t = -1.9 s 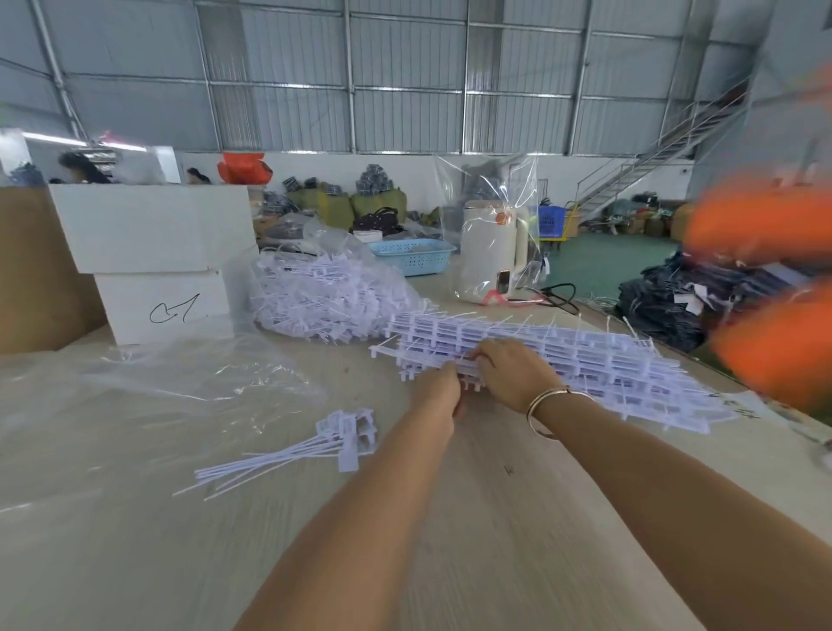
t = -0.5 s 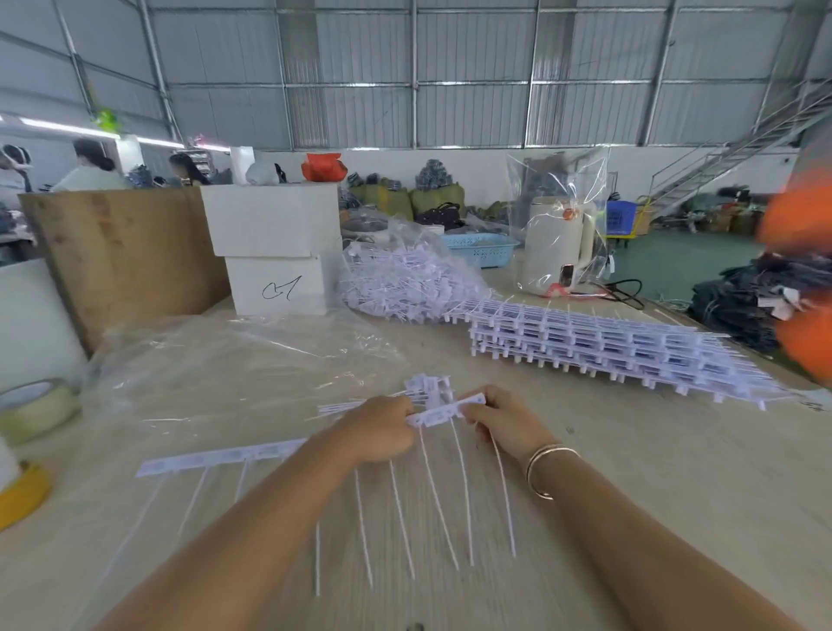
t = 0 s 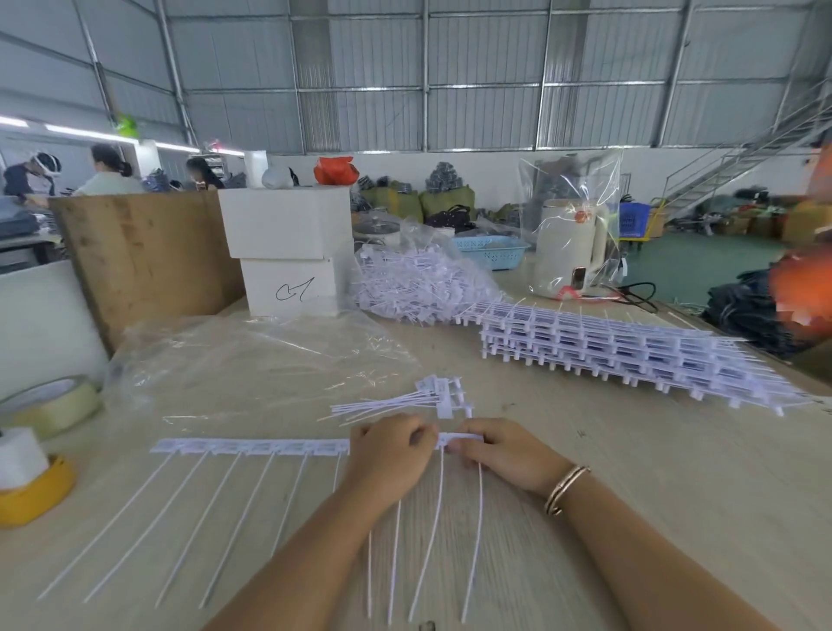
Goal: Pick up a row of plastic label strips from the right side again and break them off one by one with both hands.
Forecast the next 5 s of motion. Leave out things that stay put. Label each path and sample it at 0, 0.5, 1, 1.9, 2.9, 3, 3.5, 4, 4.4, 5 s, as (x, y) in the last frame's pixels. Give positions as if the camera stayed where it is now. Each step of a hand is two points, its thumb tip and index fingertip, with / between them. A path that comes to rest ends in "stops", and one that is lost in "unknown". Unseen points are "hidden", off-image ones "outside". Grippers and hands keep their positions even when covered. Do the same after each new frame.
row of white plastic label ties: (318, 448) (317, 454) (312, 447) (285, 458) (309, 453) (309, 455) (315, 456) (320, 457) (329, 453) (295, 457)
small bunch of white label ties: hidden hidden hidden (504, 451) (465, 502) stops
left hand: (430, 419)/(426, 443) (430, 407)/(442, 429) (412, 392)/(423, 416) (400, 415)/(416, 413) (428, 413)/(421, 441) (425, 413)/(413, 444) (431, 406)/(430, 434) (428, 393)/(432, 429) (435, 395)/(446, 426) (401, 419)/(413, 426)
right hand: (448, 440)/(461, 458) (441, 428)/(445, 438) (446, 415)/(439, 420) (496, 388)/(482, 391) (437, 432)/(448, 443) (437, 432)/(446, 444) (441, 422)/(436, 426) (442, 411)/(432, 414) (445, 408)/(447, 422) (435, 436)/(433, 427)

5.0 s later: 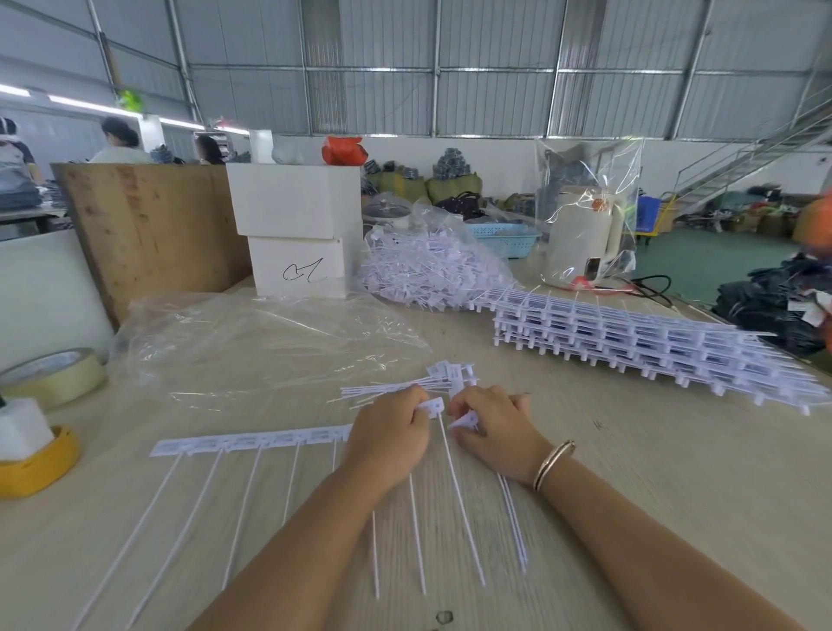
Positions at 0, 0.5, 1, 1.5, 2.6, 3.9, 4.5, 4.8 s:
row of white plastic label ties: (306, 437) (324, 432) (336, 427) (340, 423) (319, 428) (343, 424) (347, 431) (350, 431)
left hand: (415, 404)/(427, 411) (439, 409)/(448, 376) (438, 399)/(429, 424) (437, 390)/(433, 423) (409, 401)/(421, 414) (446, 401)/(444, 416) (442, 403)/(445, 413) (433, 388)/(445, 398)
right hand: (449, 421)/(447, 413) (458, 396)/(444, 400) (439, 421)/(451, 430) (442, 406)/(435, 417) (471, 401)/(464, 385) (445, 415)/(452, 428) (442, 414)/(444, 423) (446, 404)/(442, 413)

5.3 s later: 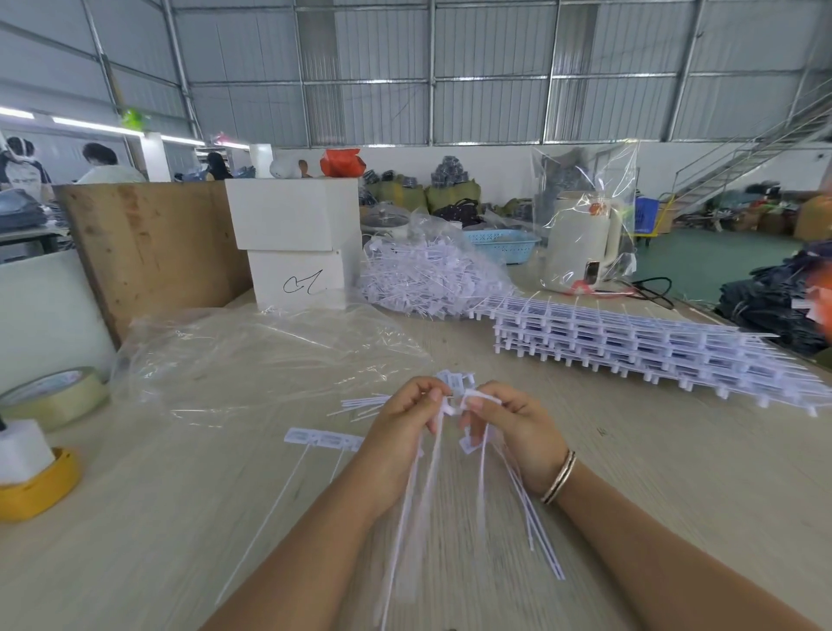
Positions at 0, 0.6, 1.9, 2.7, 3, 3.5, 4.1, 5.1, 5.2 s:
row of white plastic label ties: (351, 444) (336, 447) (351, 446) (352, 440) (360, 441) (437, 425) (413, 429) (433, 422) (434, 422)
left hand: (437, 390)/(451, 396) (420, 418)/(443, 406) (437, 406)/(444, 420) (426, 418)/(447, 409) (427, 426)/(449, 389) (446, 432)/(445, 412) (443, 410)/(440, 430) (457, 388)/(458, 416) (458, 386)/(459, 416)
right hand: (468, 398)/(462, 411) (473, 418)/(475, 405) (448, 415)/(448, 425) (473, 409)/(474, 401) (454, 414)/(446, 408) (461, 424)/(457, 421) (449, 423)/(449, 432) (469, 404)/(474, 424) (471, 402)/(474, 423)

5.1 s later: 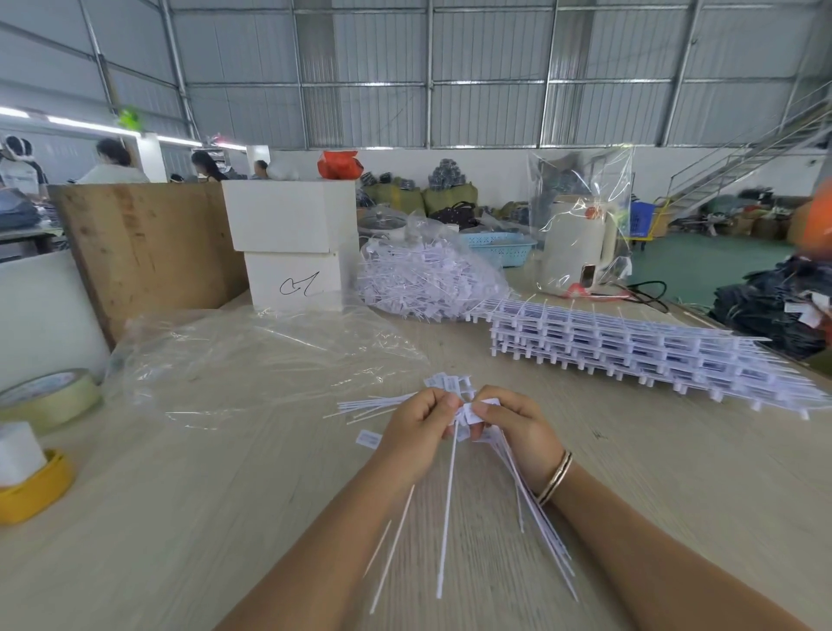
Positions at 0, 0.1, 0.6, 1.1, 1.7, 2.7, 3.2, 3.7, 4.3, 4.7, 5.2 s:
row of white plastic label ties: (429, 424) (430, 425) (411, 431) (392, 425) (386, 436) (438, 430) (443, 427) (447, 421) (412, 424) (447, 427) (442, 419)
left hand: (453, 390)/(454, 419) (454, 389)/(456, 419) (442, 406)/(444, 429) (407, 387)/(421, 403) (431, 414)/(444, 391) (452, 430)/(440, 419) (453, 426)/(457, 427) (447, 417)/(459, 429) (443, 413)/(443, 366) (411, 407)/(433, 359) (447, 424)/(448, 408)
right hand: (466, 407)/(470, 426) (467, 404)/(470, 426) (443, 428)/(455, 442) (495, 393)/(503, 410) (444, 428)/(440, 431) (448, 425)/(456, 443) (457, 413)/(466, 432) (462, 418)/(463, 424) (461, 403)/(454, 410) (476, 386)/(476, 414) (466, 395)/(468, 433)

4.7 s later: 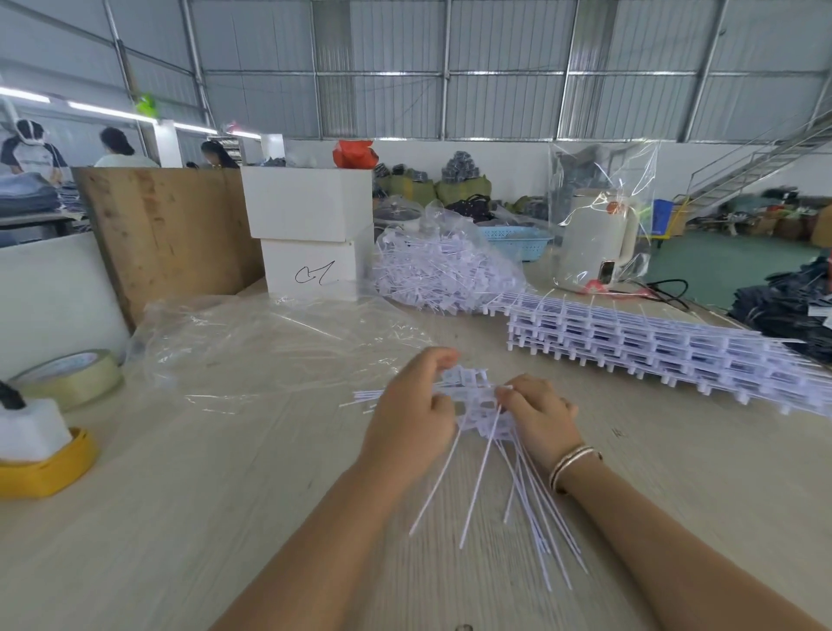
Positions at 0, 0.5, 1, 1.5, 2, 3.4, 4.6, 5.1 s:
row of white plastic label ties: (465, 419) (461, 411) (457, 417) (455, 424) (427, 415) (418, 403) hidden hidden
small bunch of white label ties: (516, 464) (516, 464) (516, 464) (516, 464) (516, 464) (516, 464) (507, 445) (489, 434)
left hand: (431, 398)/(454, 350) (466, 416)/(467, 400) (463, 423)/(457, 424) (451, 413)/(454, 435) (443, 406)/(436, 413) (421, 390)/(423, 402) (516, 460)/(476, 434) (438, 430)/(450, 417)
right hand: (496, 379)/(494, 408) (486, 388)/(487, 426) (465, 409)/(468, 422) (472, 406)/(476, 420) (482, 408)/(478, 399) (487, 402)/(475, 402) (517, 456)/(506, 467) (587, 386)/(555, 386)

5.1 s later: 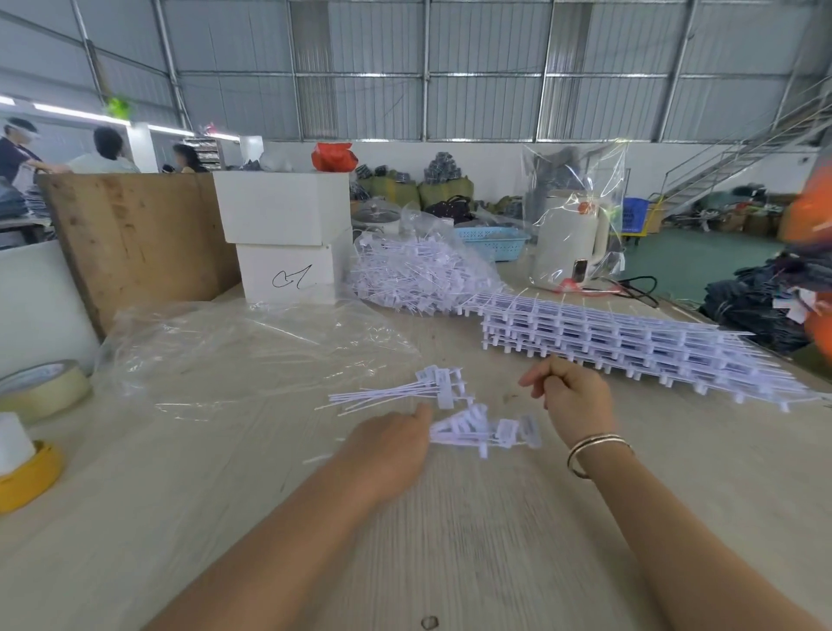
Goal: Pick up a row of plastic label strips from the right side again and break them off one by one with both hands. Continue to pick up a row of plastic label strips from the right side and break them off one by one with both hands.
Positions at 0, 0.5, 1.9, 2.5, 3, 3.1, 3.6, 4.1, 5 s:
bundle of loose white label ties: (416, 389) (409, 383) (424, 384) (391, 386) (377, 389) stops
row of white plastic label ties: hidden hidden (610, 315) (617, 322) (585, 366) (572, 344) (387, 346) (340, 436) (319, 453)
left hand: (410, 430)/(423, 417) (384, 400)/(385, 371) (431, 413)/(421, 356) (399, 421)/(405, 358) (502, 335)/(516, 349) (484, 328)/(502, 338) (438, 305)/(438, 330) (425, 418)/(416, 435) (454, 433)/(459, 421)
right hand: (553, 383)/(522, 384) (531, 397)/(502, 400) (425, 395)/(440, 359) (565, 327)/(565, 297) (526, 330)/(520, 319) (488, 350)/(484, 336) (546, 261)/(522, 270) (475, 430)/(462, 412) (461, 434)/(457, 439)

